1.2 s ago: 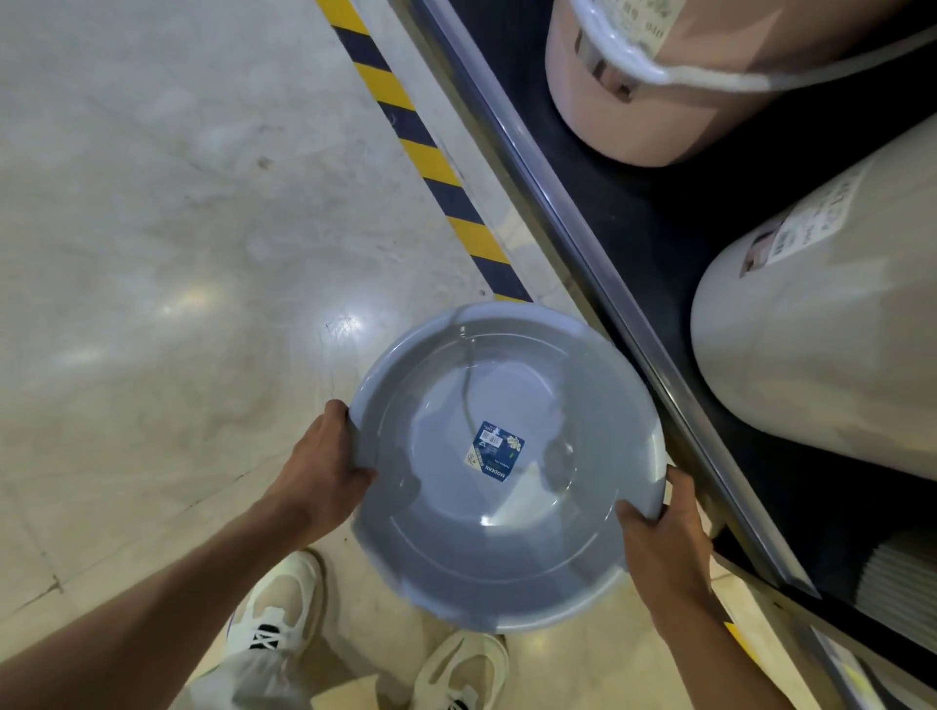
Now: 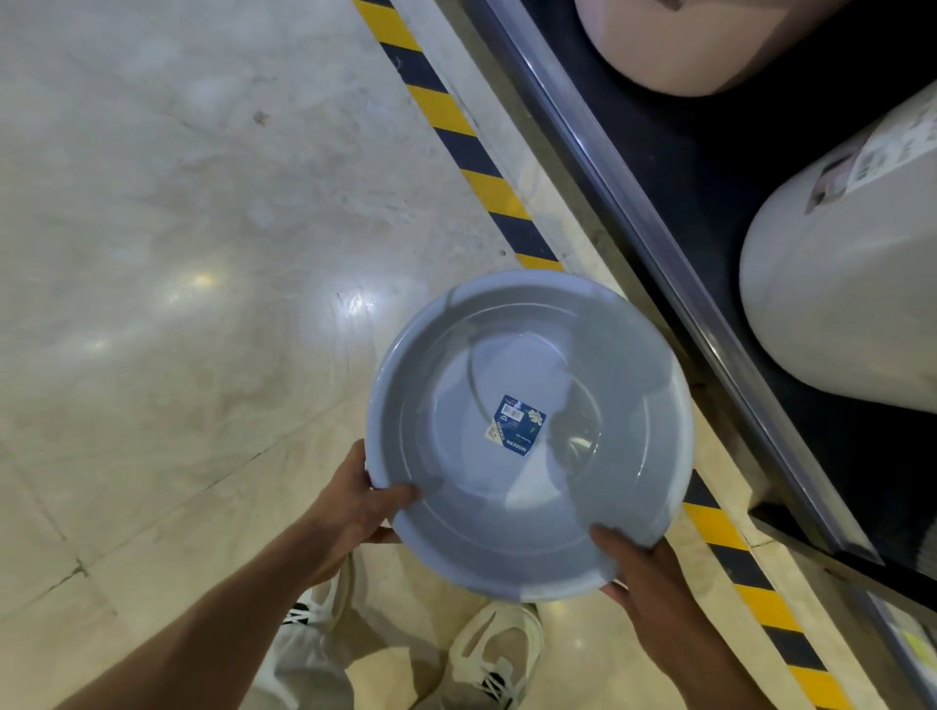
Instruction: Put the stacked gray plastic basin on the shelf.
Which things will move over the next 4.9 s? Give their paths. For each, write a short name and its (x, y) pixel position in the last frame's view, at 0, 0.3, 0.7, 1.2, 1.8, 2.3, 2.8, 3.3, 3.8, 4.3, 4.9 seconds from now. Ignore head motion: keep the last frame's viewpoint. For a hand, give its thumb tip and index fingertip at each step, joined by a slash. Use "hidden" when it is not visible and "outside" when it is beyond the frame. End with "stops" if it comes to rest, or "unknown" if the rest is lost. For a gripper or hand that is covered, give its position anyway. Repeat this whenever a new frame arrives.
stack of gray plastic basins: (529, 435) (534, 418) (540, 383) hidden hidden hidden hidden hidden hidden hidden hidden
left hand: (427, 491)/(403, 437) (421, 476)/(408, 431) (300, 472)/(315, 406) unknown
right hand: (589, 533)/(609, 497) (616, 517)/(627, 490) (718, 536)/(726, 493) unknown

